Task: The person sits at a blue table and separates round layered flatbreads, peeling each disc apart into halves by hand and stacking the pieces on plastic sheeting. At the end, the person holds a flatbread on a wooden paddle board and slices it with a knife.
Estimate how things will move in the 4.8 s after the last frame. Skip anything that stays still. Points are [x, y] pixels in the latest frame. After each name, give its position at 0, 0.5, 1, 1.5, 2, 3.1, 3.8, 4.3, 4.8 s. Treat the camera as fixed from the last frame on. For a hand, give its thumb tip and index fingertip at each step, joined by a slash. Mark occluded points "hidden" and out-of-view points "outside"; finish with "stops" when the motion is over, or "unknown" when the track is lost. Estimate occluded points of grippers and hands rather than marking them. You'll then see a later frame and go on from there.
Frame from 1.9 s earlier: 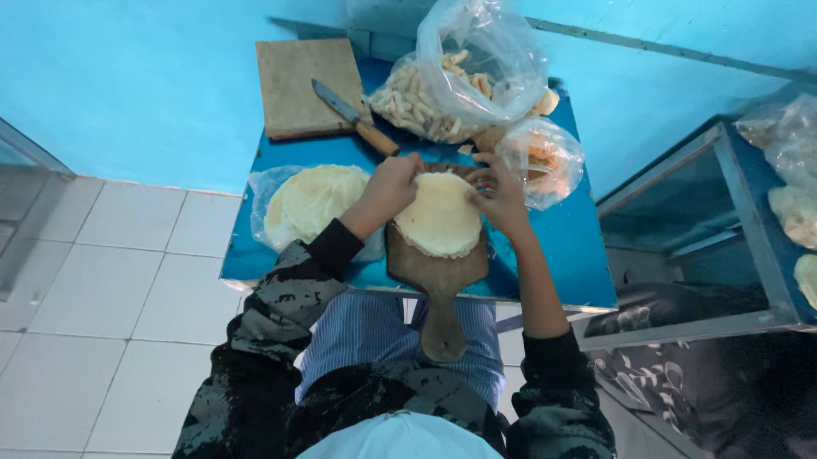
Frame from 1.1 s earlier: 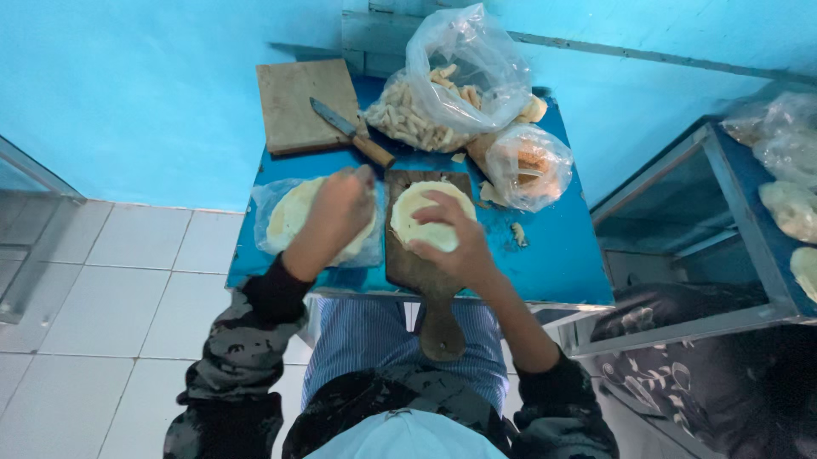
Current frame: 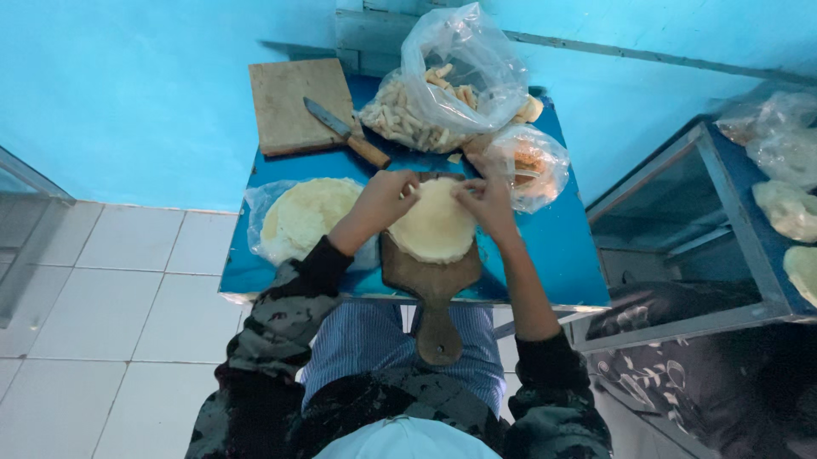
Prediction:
layered round flatbread: [311, 218] [311, 218] [311, 218] [318, 223] [316, 224] [373, 271] [382, 315] [408, 349] [419, 339]
left hand: [424, 194]/[420, 184] [403, 183]/[408, 180] [368, 238]/[362, 218] [346, 235]/[342, 231] [340, 212]/[337, 208] [374, 251]/[371, 225] [399, 308]/[415, 300] [415, 342]/[413, 330] [417, 356]/[404, 324]
right hand: [454, 188]/[470, 152] [451, 205]/[464, 161] [436, 267]/[442, 227] [430, 257]/[445, 215] [419, 259]/[429, 225] [405, 269]/[401, 269] [416, 316]/[428, 314] [418, 326]/[448, 273] [421, 325]/[446, 284]

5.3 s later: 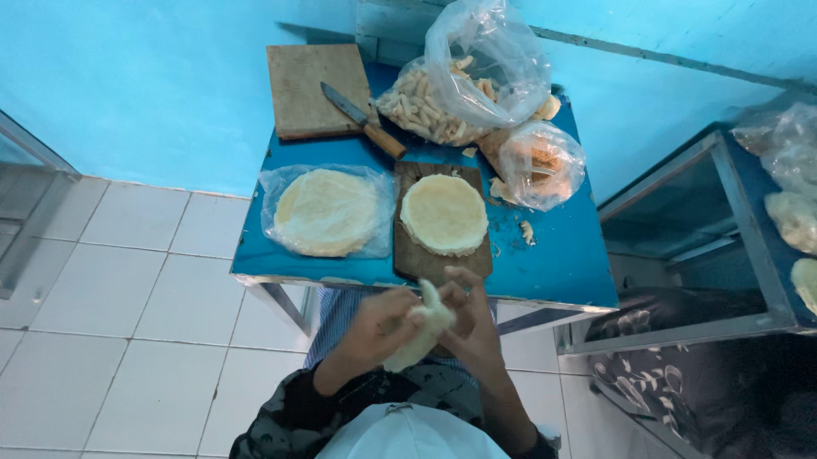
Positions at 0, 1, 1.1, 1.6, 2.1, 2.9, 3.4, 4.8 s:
thin round flatbread sheet: hidden [376, 305] [365, 300] [304, 294] [388, 300] [445, 206] [445, 210] [490, 176]
layered round flatbread: [423, 328] [439, 303] [442, 297] [414, 232] [337, 214] stops
left hand: [417, 322]/[417, 316] [362, 283]/[372, 277] [340, 278]/[353, 265] [307, 281]/[308, 278] [405, 296]/[403, 275] [416, 229]/[418, 226] [434, 222]/[434, 217] [463, 155]/[461, 145]
right hand: [435, 327]/[453, 273] [483, 300]/[503, 274] [494, 298]/[514, 274] [442, 217]/[454, 188] [421, 278]/[408, 215] [480, 233]/[484, 212] [458, 232]/[465, 220] [528, 155]/[550, 125]

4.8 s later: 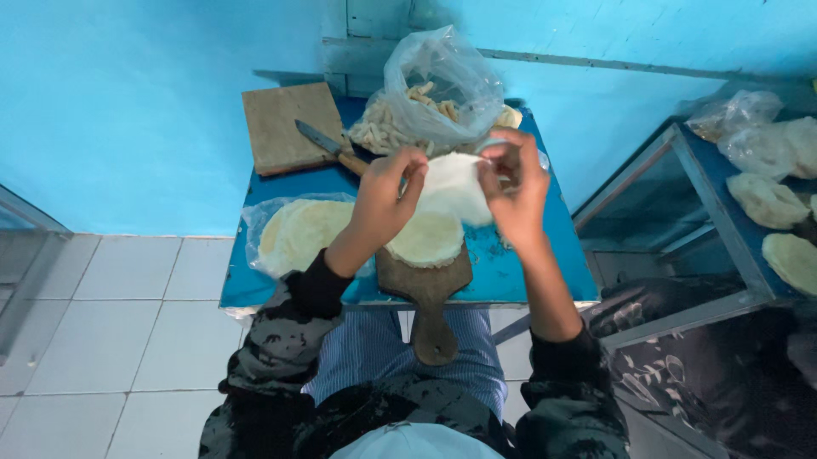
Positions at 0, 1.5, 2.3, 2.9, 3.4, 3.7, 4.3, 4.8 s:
thin round flatbread sheet: [452, 187] [423, 226] stops
layered round flatbread: [314, 236] [314, 236] [338, 250] [418, 293] [423, 284] [416, 292] [424, 298] [420, 300]
left hand: [423, 171]/[420, 162] [401, 261]/[403, 239] [335, 229]/[339, 229] [414, 291]/[413, 288] [425, 304]/[421, 301] [422, 306]/[416, 304] [432, 321]/[428, 318] [423, 322]/[415, 311]
right hand: [484, 164]/[498, 135] [443, 275]/[428, 256] [435, 281]/[446, 254] [434, 289]/[452, 260] [430, 301]/[453, 270] [427, 311]/[448, 285] [435, 316]/[455, 280] [433, 311]/[449, 283]

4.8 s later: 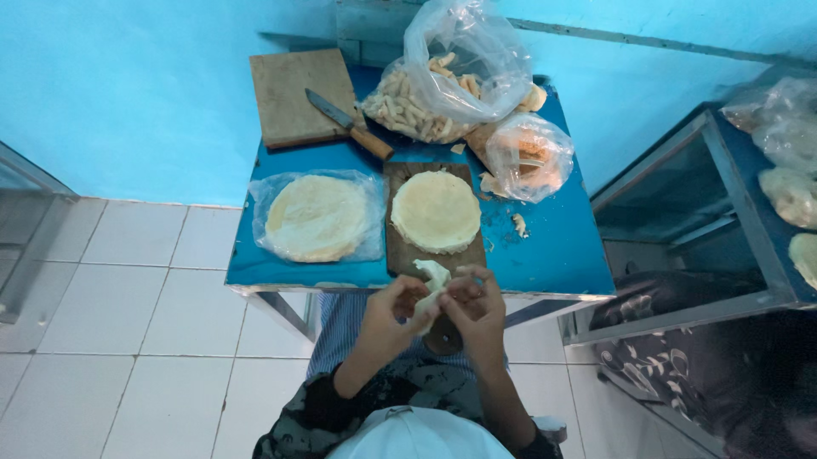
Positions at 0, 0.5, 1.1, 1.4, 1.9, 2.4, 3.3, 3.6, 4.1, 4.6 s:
layered round flatbread: [430, 288] [417, 299] [426, 306] [413, 316] [416, 328] [411, 328] [413, 332] [413, 326] [417, 336] [417, 339]
left hand: [431, 309]/[424, 297] [403, 290]/[408, 286] [420, 310]/[418, 299] [405, 288]/[398, 300] [411, 316]/[411, 312] [412, 304]/[409, 318] [411, 332]/[413, 318] [405, 309]/[405, 321] [403, 316]/[397, 324] [414, 318]/[410, 331]
right hand: [442, 298]/[460, 270] [438, 305]/[456, 270] [444, 304]/[461, 283] [431, 310]/[447, 288] [434, 313]/[448, 279] [434, 315]/[450, 287] [438, 315]/[459, 279] [441, 314]/[459, 278] [439, 318]/[451, 284] [442, 324]/[455, 286]

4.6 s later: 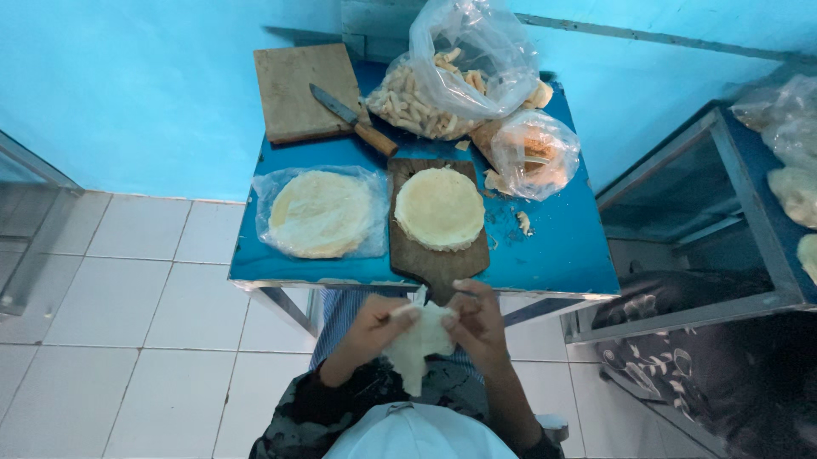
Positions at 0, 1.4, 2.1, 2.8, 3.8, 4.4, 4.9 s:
layered round flatbread: [419, 337] [413, 343] [407, 312] [437, 326] [426, 346] [349, 321] [333, 270]
thin round flatbread sheet: hidden hidden hidden hidden hidden [454, 344] [479, 312]
left hand: [417, 316]/[413, 329] [420, 341]/[415, 324] [390, 291]/[399, 284] [444, 356]/[439, 307] [391, 325]/[403, 314] [306, 317]/[303, 303] [278, 254]/[278, 242]
right hand: [445, 322]/[457, 284] [439, 318]/[450, 280] [420, 342]/[438, 333] [464, 308]/[485, 286] [477, 340]/[496, 333] [523, 325]/[551, 332] [565, 308]/[595, 311]

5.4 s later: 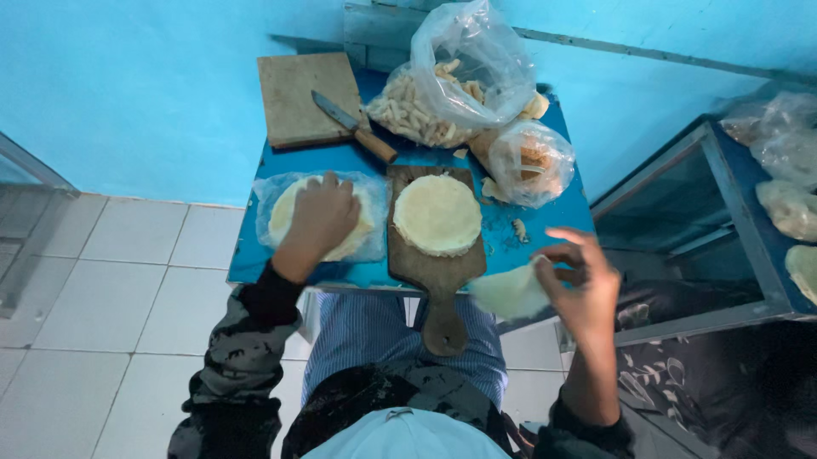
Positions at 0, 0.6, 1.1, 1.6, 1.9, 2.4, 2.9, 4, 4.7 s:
layered round flatbread: [340, 227] [335, 223] [335, 223] [335, 223] [337, 224] [379, 232] [439, 231] [457, 207] [443, 199]
thin round flatbread sheet: [511, 291] [452, 288] [439, 202] [445, 204] [447, 199] [447, 199] [447, 199] hidden hidden
left hand: [357, 199]/[345, 192] [436, 261]/[433, 253] [412, 225]/[415, 224] [404, 229]/[410, 205] [344, 218]/[334, 201] [379, 227]/[375, 222] [420, 199]/[412, 193] [437, 189]/[432, 183] [417, 230]/[418, 222]
right hand: [541, 260]/[555, 232] [507, 253]/[505, 213] [470, 239]/[464, 228] [493, 261]/[473, 229] [502, 254]/[489, 231] [390, 261]/[399, 208] [471, 211]/[470, 172] [497, 200]/[513, 168] [471, 235]/[467, 218]

